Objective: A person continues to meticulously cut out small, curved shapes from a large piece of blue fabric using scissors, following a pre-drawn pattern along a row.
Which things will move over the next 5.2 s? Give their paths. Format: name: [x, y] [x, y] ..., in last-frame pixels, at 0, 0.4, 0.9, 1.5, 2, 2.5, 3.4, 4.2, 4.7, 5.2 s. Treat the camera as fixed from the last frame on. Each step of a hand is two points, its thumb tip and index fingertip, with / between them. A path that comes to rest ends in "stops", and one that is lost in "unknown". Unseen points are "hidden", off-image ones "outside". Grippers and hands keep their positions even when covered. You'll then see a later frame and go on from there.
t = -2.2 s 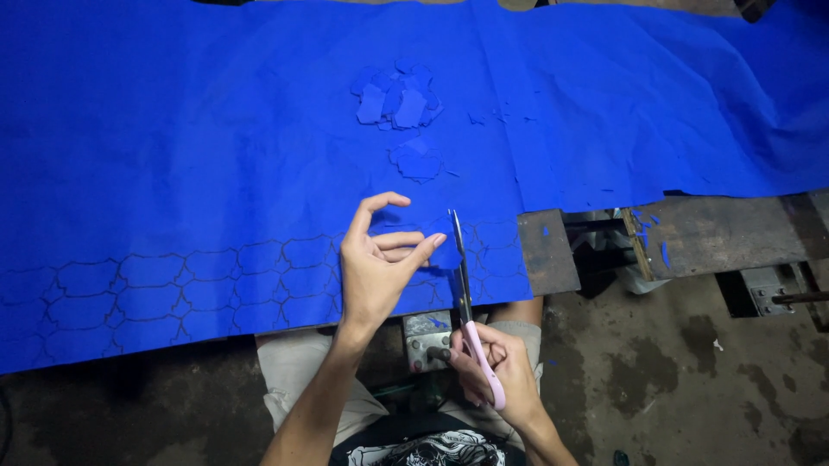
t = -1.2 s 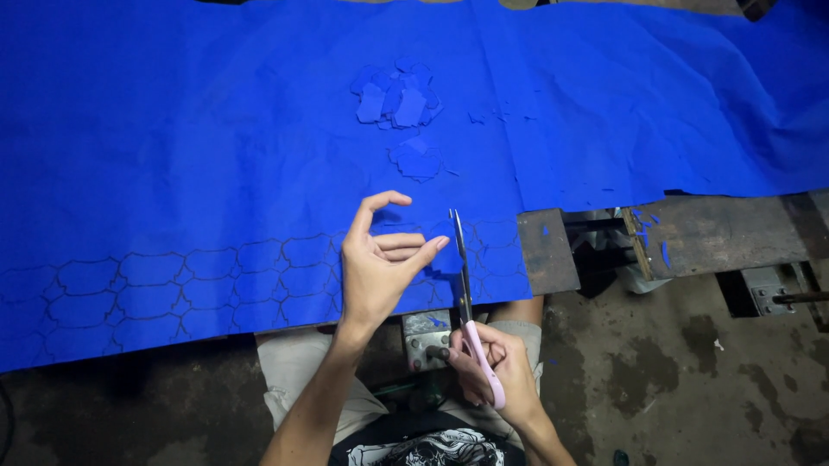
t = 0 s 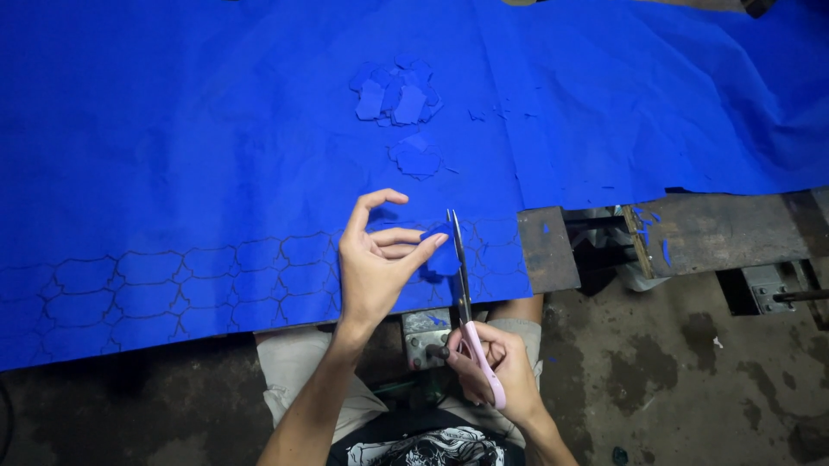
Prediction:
small blue fabric piece: [443, 249] [446, 252] [447, 253] [437, 244] [428, 236] [439, 239] stops
left hand: [442, 239]/[405, 203] [446, 241]/[410, 205] [448, 244]/[410, 205] [438, 235]/[407, 206] [436, 237]/[434, 226] [449, 242]/[437, 215] stops

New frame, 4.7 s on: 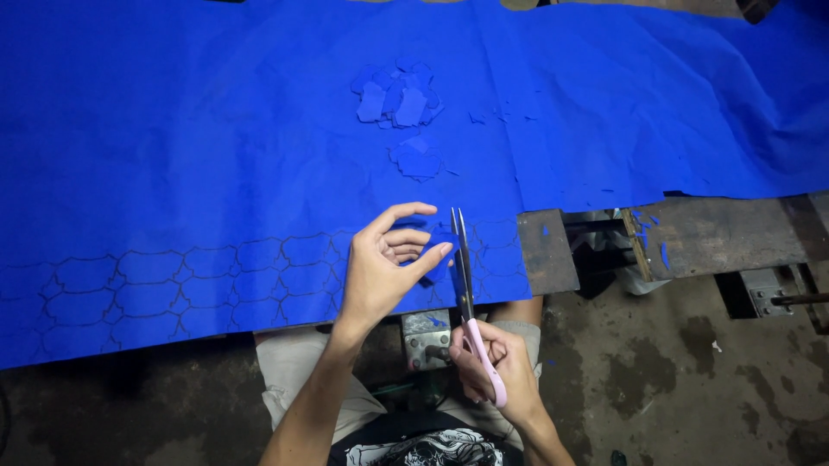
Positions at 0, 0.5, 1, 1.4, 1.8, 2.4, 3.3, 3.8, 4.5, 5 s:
small blue fabric piece: [439, 242] [439, 240] [433, 241] [424, 231] [426, 238] stops
left hand: [450, 248]/[436, 212] [448, 245]/[435, 211] [446, 244]/[432, 230] [442, 241]/[443, 238] [444, 240]/[445, 236] [448, 244]/[448, 246] stops

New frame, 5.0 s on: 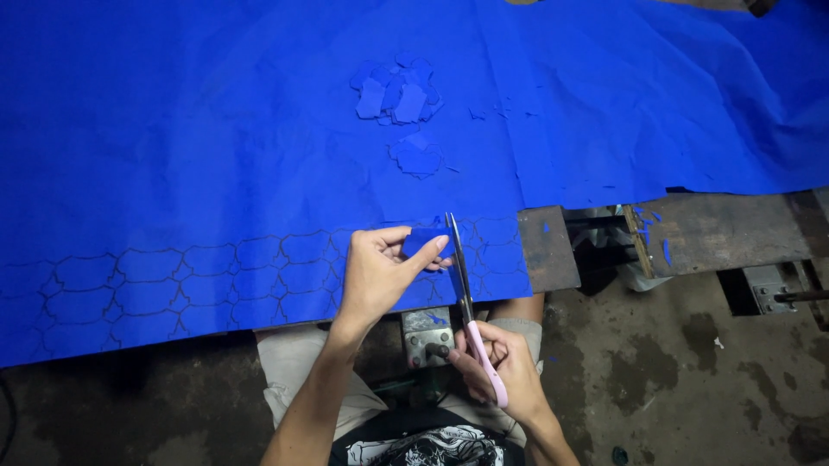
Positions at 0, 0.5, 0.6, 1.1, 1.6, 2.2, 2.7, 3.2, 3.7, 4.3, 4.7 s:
small blue fabric piece: [426, 241] [425, 240] [425, 240] [425, 240] [425, 239] [420, 233] [426, 223] [440, 226] [443, 231] stops
left hand: [445, 240]/[444, 244] [444, 239]/[443, 243] [444, 238]/[443, 244] [444, 239]/[443, 243] [445, 239]/[444, 245] [442, 237]/[439, 231] [437, 236]/[417, 215] [441, 239]/[431, 227] [443, 242]/[434, 234] stops

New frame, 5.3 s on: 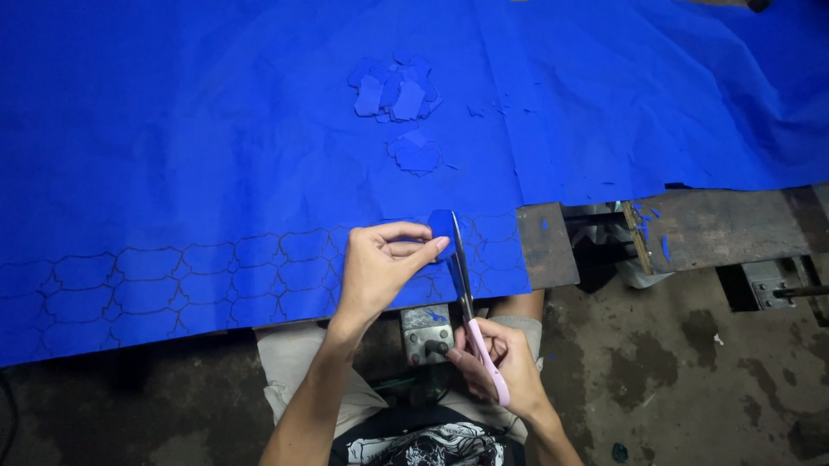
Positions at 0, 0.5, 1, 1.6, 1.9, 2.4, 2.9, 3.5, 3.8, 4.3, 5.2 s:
pink-handled scissors: [469, 311] [468, 308] [470, 309] [473, 307] [473, 306] [474, 305] [489, 301] [486, 303] [480, 302] [481, 300] [481, 315]
small blue fabric piece: [442, 233] [442, 232] [440, 236] [445, 253] [444, 252] [443, 250] [440, 243] [422, 209] [414, 197] stops
left hand: [444, 243]/[436, 238] [444, 242]/[436, 236] [445, 244]/[440, 237] [457, 256]/[452, 253] [455, 254]/[452, 252] [453, 252]/[452, 251] [450, 249]/[447, 238] [420, 207]/[420, 203] [401, 206]/[389, 169] [431, 252]/[421, 227] [407, 234]/[410, 232]
right hand: [445, 348]/[463, 358] [445, 347]/[463, 357] [446, 347]/[461, 357] [448, 345]/[459, 353] [448, 344]/[461, 352] [447, 342]/[466, 352] [461, 337]/[476, 345] [459, 338]/[472, 348] [453, 338]/[467, 348] [457, 336]/[470, 346] [466, 348]/[475, 360]

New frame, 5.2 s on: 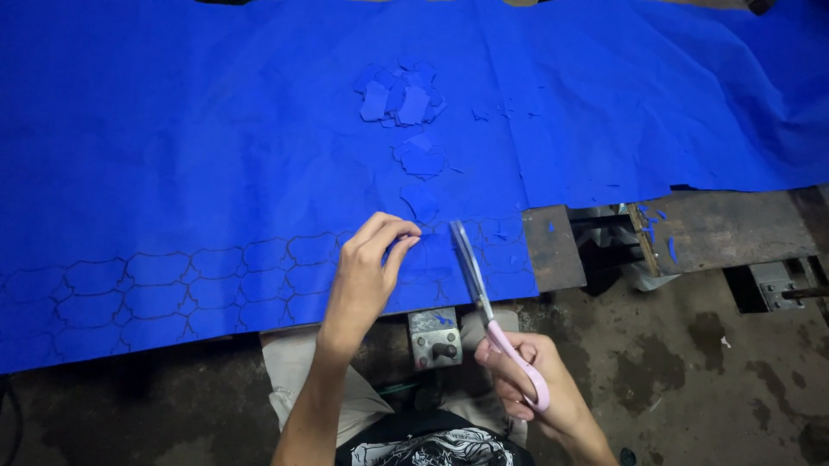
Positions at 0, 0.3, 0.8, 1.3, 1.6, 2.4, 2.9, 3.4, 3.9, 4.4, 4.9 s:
pink-handled scissors: [490, 317] [506, 304] [491, 308] [488, 310] [494, 310] [486, 317] [477, 322] stops
rectangular blue fabric strip: [424, 250] [423, 249] [421, 251] [423, 256] [422, 250] [430, 232] [436, 228] [448, 227] stops
left hand: [415, 237]/[418, 235] [411, 235]/[421, 231] [410, 235]/[417, 237] [441, 254]/[431, 211] [438, 249]/[437, 216] [442, 251]/[412, 207] [441, 241]/[437, 229] [448, 243]/[410, 260] [450, 250]/[412, 263] stops
right hand: [475, 351]/[485, 363] [480, 337]/[488, 349] [470, 343]/[483, 355] [468, 347]/[481, 357] [475, 340]/[485, 354] [465, 360]/[476, 368] [454, 370]/[472, 371] [451, 356]/[468, 368] stops

